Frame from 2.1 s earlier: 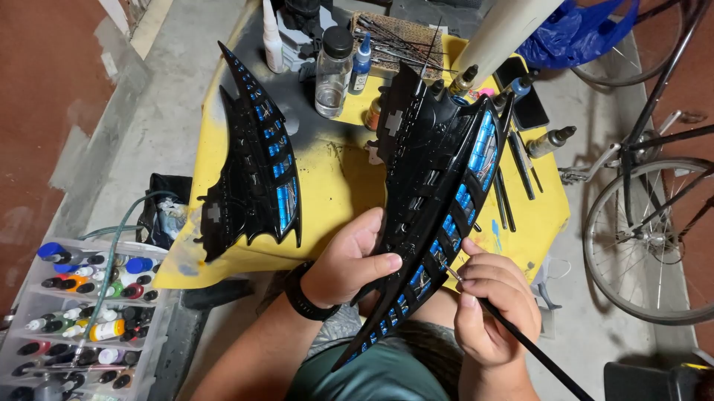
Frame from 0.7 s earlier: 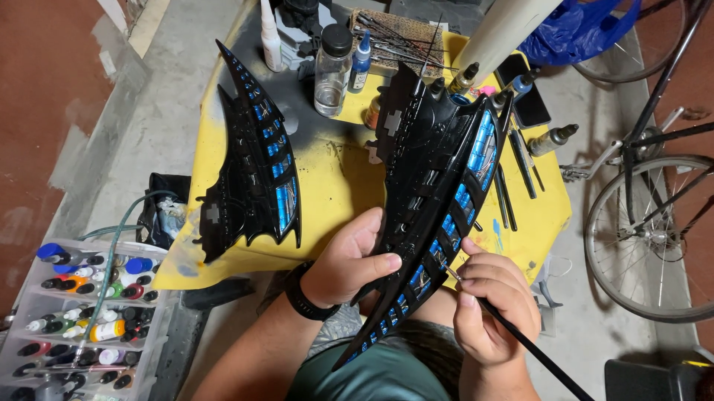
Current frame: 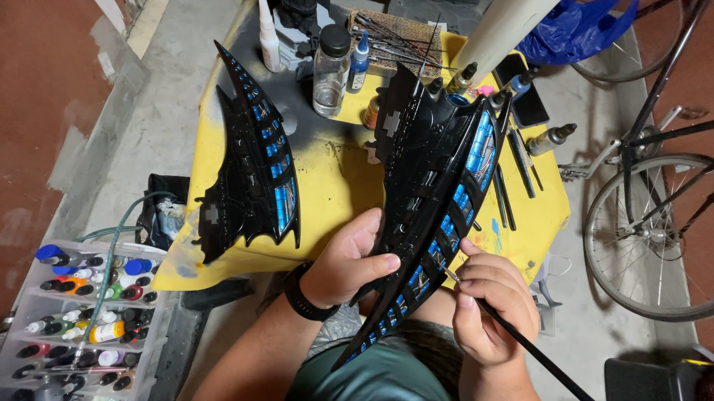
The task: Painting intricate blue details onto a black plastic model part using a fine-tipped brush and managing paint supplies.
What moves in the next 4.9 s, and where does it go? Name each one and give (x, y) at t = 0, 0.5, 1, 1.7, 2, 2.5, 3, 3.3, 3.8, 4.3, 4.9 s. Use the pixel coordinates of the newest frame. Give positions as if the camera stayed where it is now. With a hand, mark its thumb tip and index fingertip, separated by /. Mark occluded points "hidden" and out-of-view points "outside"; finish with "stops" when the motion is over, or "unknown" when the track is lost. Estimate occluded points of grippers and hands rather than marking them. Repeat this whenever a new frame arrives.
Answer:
black and blue wing-shaped model part: (435, 200) (429, 208) (407, 209) (310, 234) (316, 233) (316, 224) (292, 197) (283, 185) (296, 179) (288, 179) (276, 177)
fine-tipped black paintbrush: (518, 335) (556, 324) (565, 338) (541, 325) (546, 325) (533, 307) (538, 274) (529, 243) (532, 245) (529, 247) (526, 251)
left hand: (398, 259)/(411, 226) (397, 255)/(411, 225) (377, 270)/(386, 229) (288, 319)/(294, 257) (292, 318)/(302, 257) (293, 297)/(309, 242) (269, 268)/(290, 215) (264, 253)/(285, 202) (272, 243)/(295, 196) (269, 233)/(287, 187) (264, 225)/(275, 185)
right hand: (464, 291)/(465, 288) (500, 295)/(501, 289) (512, 308)/(513, 302) (502, 306)/(501, 306) (497, 301)/(499, 300) (487, 286)/(490, 283) (501, 256)/(502, 257) (493, 235)/(496, 228) (488, 235)/(493, 230) (485, 237)/(490, 234) (483, 238)/(486, 236)

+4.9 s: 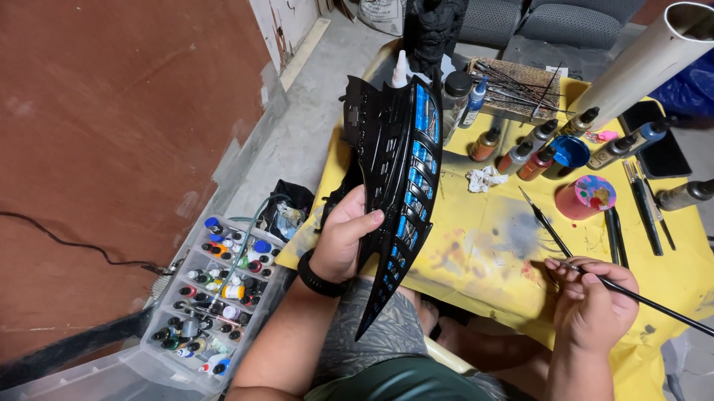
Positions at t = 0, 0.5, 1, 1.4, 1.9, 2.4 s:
black and blue wing-shaped model part: (397, 178) (386, 169) (360, 164) (347, 173) (317, 190) (315, 194)
fine-tipped black paintbrush: (636, 296) (631, 297) (623, 292) (622, 290) (597, 269) (600, 270)
left hand: (383, 212)/(394, 185) (377, 202)/(381, 174) (357, 203)/(361, 177) (343, 215)/(345, 174) (359, 230)/(339, 206) (369, 236)/(345, 216)

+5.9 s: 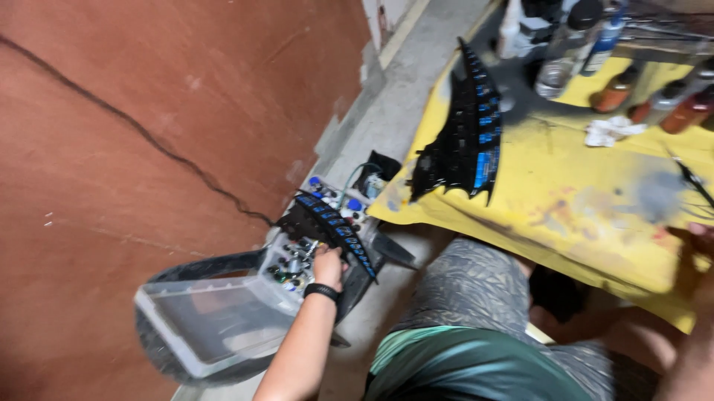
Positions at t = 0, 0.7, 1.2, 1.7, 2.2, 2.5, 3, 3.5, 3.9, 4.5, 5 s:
crumpled paint-stained white tissue: (612, 130) (612, 130) (635, 146) (669, 185) (665, 189) (666, 192) (676, 201) (662, 199) (663, 198) (655, 186) (666, 188)
left hand: (339, 247)/(328, 243) (515, 295)/(537, 285) (620, 147)/(622, 148) (669, 205)/(677, 184) (662, 208)/(681, 190) (658, 212)/(679, 194) (687, 213)/(690, 197) (672, 212)/(674, 204) (671, 211)/(675, 200) (660, 196)/(665, 189) (666, 199)/(648, 182)
right hand: (686, 237)/(698, 223) outside outside outside outside outside outside outside outside outside outside

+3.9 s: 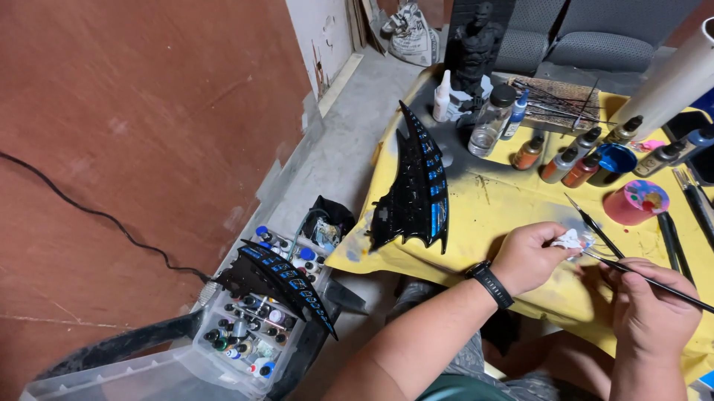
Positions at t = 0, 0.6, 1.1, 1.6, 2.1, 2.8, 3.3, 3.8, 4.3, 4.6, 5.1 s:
fine-tipped black paintbrush: (649, 281) (657, 274) (684, 288) (665, 279) (655, 272) (629, 276) (628, 283) (621, 278) (632, 284) (621, 270) (617, 268)
crumpled paint-stained white tissue: (569, 239) (563, 230) (570, 232) (553, 198) (541, 184) stops
left hand: (578, 251)/(579, 242) (570, 240)/(571, 233) (575, 242)/(560, 228) (545, 205)/(549, 202) (590, 360)/(580, 356) (519, 344)/(527, 350) (521, 354)/(530, 355) (522, 355)/(527, 355) (521, 353)/(529, 359) (517, 344)/(526, 352) (516, 338)/(524, 346)
right hand: (626, 275)/(635, 273) (662, 275)/(656, 273) (659, 273)/(666, 272) (661, 280)/(672, 274) (655, 278)/(662, 271) (652, 297)/(632, 289) (592, 312)/(631, 289) (600, 315)/(621, 295) (633, 296)/(631, 299) (650, 300)/(643, 281) (626, 289)/(632, 272)

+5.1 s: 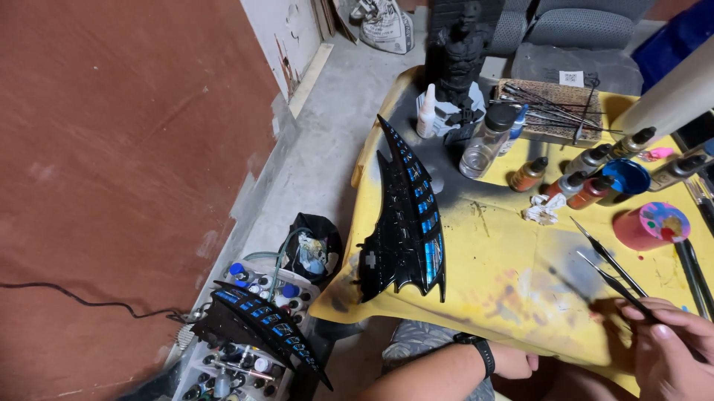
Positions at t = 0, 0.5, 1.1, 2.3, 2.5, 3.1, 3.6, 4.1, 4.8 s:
black and blue wing-shaped model part: (405, 219) (405, 219) (405, 219) (403, 216) (422, 237) (517, 327) (534, 347) (549, 371) outside
fine-tipped black paintbrush: (641, 307) (633, 299) (605, 281) (608, 299) (608, 299) (608, 299) (608, 299) (608, 299) hidden
left hand: (525, 365)/(534, 372) (525, 368)/(539, 374) (438, 326)/(416, 270) (403, 298)/(389, 243) (422, 333)/(413, 287) outside outside outside outside
right hand: (654, 333)/(660, 314) (651, 323)/(653, 314) (607, 327)/(608, 308) (577, 375)/(572, 357) (563, 356)/(554, 328) (673, 354)/(571, 310) (673, 380)/(562, 336) outside/(612, 349) outside

